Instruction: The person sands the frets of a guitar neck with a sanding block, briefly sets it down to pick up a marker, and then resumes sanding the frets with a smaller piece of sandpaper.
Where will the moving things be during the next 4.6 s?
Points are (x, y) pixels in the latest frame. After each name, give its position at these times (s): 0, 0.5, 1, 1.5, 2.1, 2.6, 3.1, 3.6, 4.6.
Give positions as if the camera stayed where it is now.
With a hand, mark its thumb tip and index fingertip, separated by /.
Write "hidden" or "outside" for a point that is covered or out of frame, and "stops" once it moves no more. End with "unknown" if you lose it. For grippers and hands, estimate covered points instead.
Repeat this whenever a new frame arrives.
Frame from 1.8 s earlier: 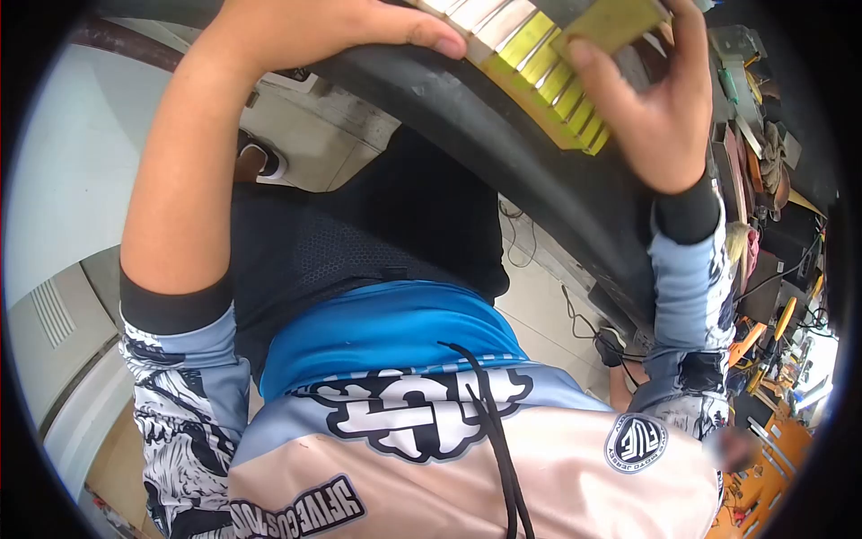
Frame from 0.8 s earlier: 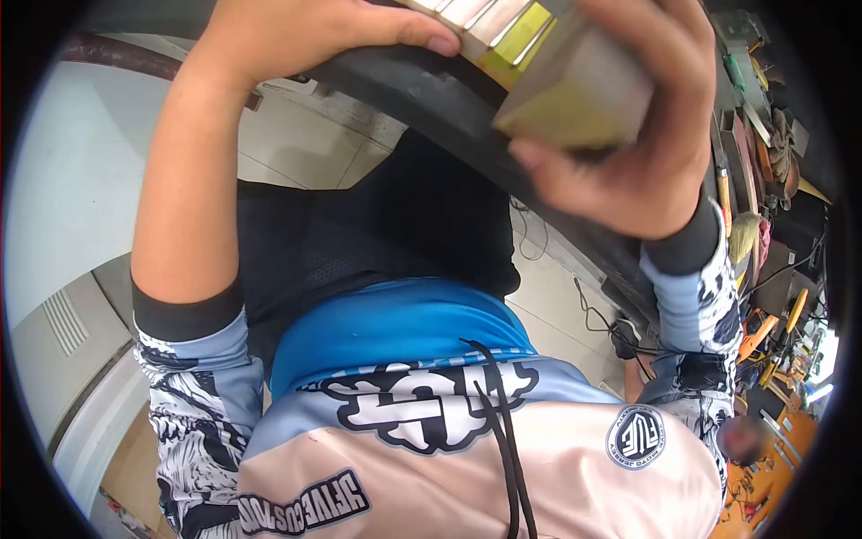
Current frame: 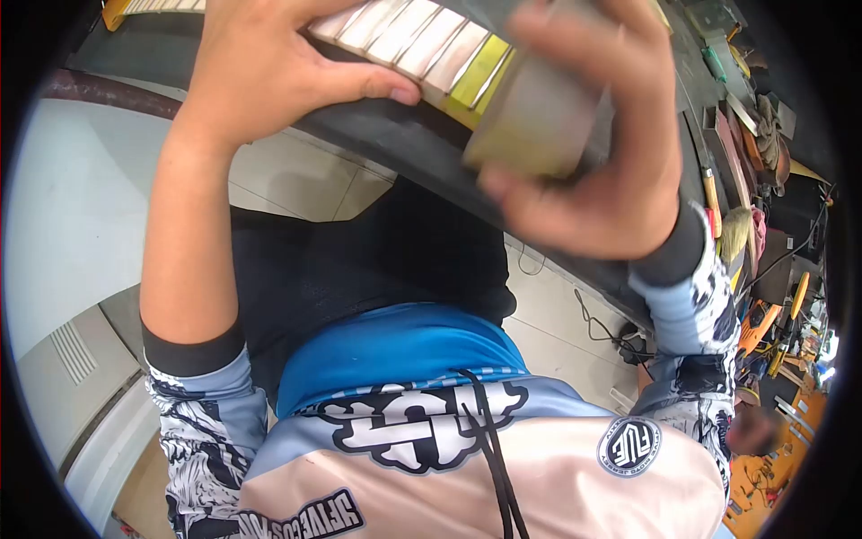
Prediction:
guitar neck with taped fretboard: (357, 23) (354, 23) (360, 28) (370, 36) (370, 32) (371, 31) (374, 36) (371, 43) (390, 41)
thick gray and yellow sanding block: (536, 108) (536, 102) (539, 89) (566, 41) (550, 97) (555, 67) (560, 65) (589, 11) (548, 58)
left hand: (399, 101)/outside (395, 102)/outside (394, 104)/outside (381, 96)/outside (400, 107)/outside (389, 99)/outside (387, 95)/outside (398, 114)/outside (391, 97)/outside
right hand: (514, 131)/(534, 22) (506, 139)/(521, 9) (507, 157)/outside (525, 119)/outside (513, 173)/(526, 26) (513, 133)/outside (515, 124)/outside (556, 42)/outside (516, 140)/outside

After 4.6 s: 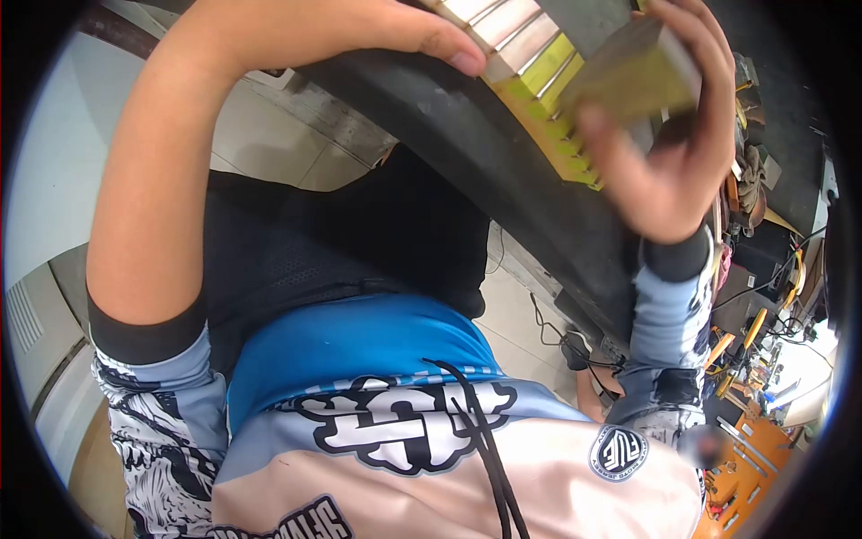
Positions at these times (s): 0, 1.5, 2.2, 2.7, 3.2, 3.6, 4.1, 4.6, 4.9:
guitar neck with taped fretboard: (458, 7) outside outside outside outside outside (474, 3) (469, 5) (475, 2)
thick gray and yellow sanding block: (630, 78) (656, 83) (655, 74) (676, 65) (667, 63) (667, 68) (657, 96) (661, 87) (691, 71)
left hand: (439, 63)/outside (425, 76)/outside (442, 87)/outside (439, 86)/outside (461, 100)/outside (478, 103)/outside (471, 50)/outside (467, 52)/outside (484, 105)/outside
right hand: (569, 141)/(646, 27) (591, 139)/(658, 53) (580, 134)/(659, 32) (637, 79)/(691, 28) (629, 91)/(685, 25) (627, 112)/(679, 23) (624, 156)/(664, 50) (613, 161)/(647, 61) (652, 81)/(694, 30)

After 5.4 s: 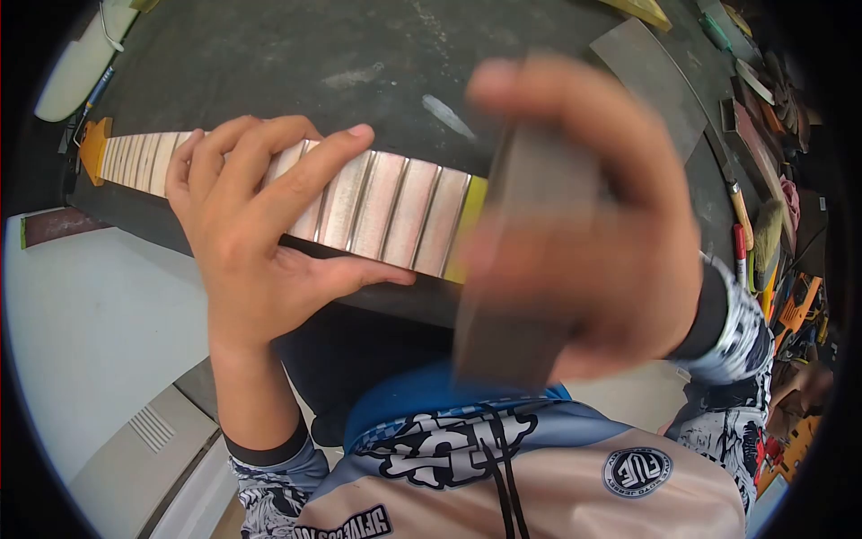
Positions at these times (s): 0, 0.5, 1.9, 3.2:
guitar neck with taped fretboard: (339, 197) (338, 197) (315, 207) (309, 198)
thick gray and yellow sanding block: (528, 236) (506, 269) (484, 146) (464, 198)
left hand: (369, 239)/(341, 140) (382, 248)/(341, 140) (370, 271)/(338, 151) (370, 254)/(323, 159)
right hand: (510, 330)/(469, 220) (514, 280)/(464, 140) (449, 234)/(473, 22) (464, 297)/(459, 67)

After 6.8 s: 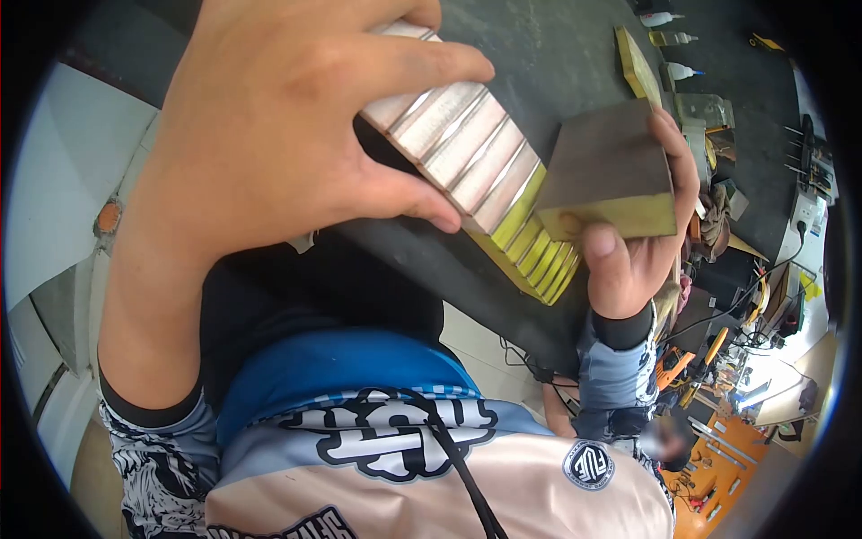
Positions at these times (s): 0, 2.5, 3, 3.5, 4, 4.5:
guitar neck with taped fretboard: hidden hidden (394, 91) (399, 93) (395, 95) (388, 110)
thick gray and yellow sanding block: (609, 171) (584, 234) (594, 220) (683, 163) (652, 155) (656, 150)
right hand: (552, 253)/(662, 126) (494, 288)/(645, 141) (507, 270)/(636, 136) (644, 178)/(709, 114) (611, 178)/(688, 111) (622, 178)/(693, 116)

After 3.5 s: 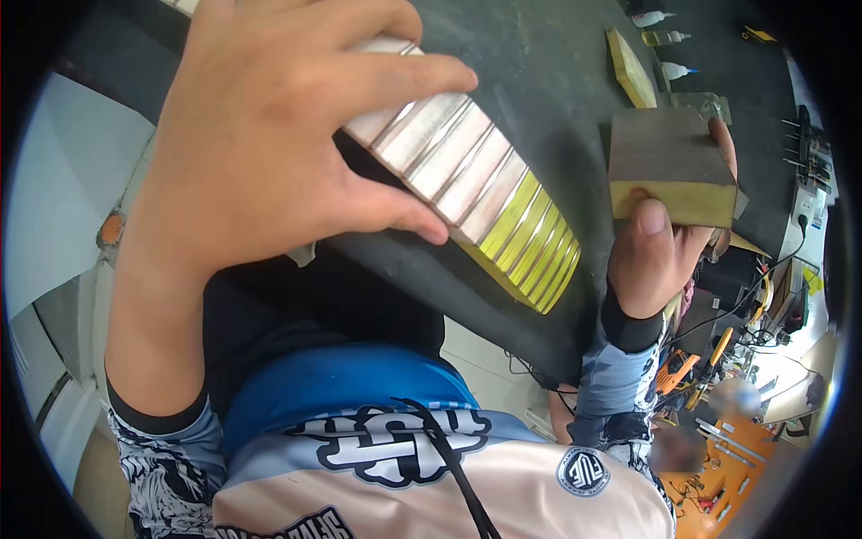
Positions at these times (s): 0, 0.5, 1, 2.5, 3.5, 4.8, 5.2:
guitar neck with taped fretboard: (391, 115) (385, 117) (380, 132) (396, 141) (416, 136) (407, 134) (355, 100)
thick gray and yellow sanding block: (671, 168) (637, 162) (640, 156) (678, 202) hidden (694, 238) (694, 238)
thin yellow sanding pad: (630, 67) (630, 67) (630, 67) (630, 67) (630, 67) (650, 77) (671, 207)
left hand: (422, 185)/(439, 76) (391, 226)/(440, 77) (381, 246)/(425, 83) (393, 241)/(441, 88) (423, 245)/(452, 83) (416, 242)/(453, 86) (364, 210)/(395, 48)
right hand: (633, 185)/(699, 115) (601, 187)/(678, 114) (613, 186)/(683, 118) (657, 226)/(706, 166) (626, 168)/(651, 130) (660, 88)/(657, 56) (671, 239)/(681, 205)

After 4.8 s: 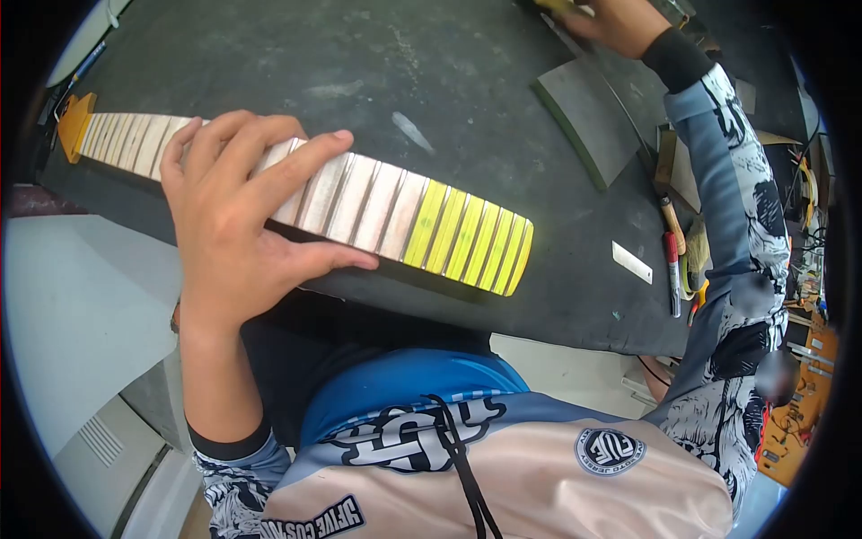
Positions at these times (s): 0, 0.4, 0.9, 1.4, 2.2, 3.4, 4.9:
guitar neck with taped fretboard: (312, 189) (277, 180) (278, 187) (286, 192) (296, 190) (291, 196) (277, 201)
thin yellow sanding pad: (555, 7) (594, 127) (580, 146) (536, 113) (507, 120) (478, 97) (456, 96)
left hand: (361, 261)/(327, 138) (316, 251)/(285, 130) (315, 266)/(288, 136) (311, 271)/(293, 135) (322, 273)/(298, 136) (315, 273)/(292, 140) (307, 279)/(280, 142)
right hand: (571, 11)/outside (629, 162)/(613, 120) (595, 198)/(582, 173) (559, 181)/(535, 159) (519, 232)/(481, 197) (502, 227)/(462, 189) (492, 235)/(445, 200)

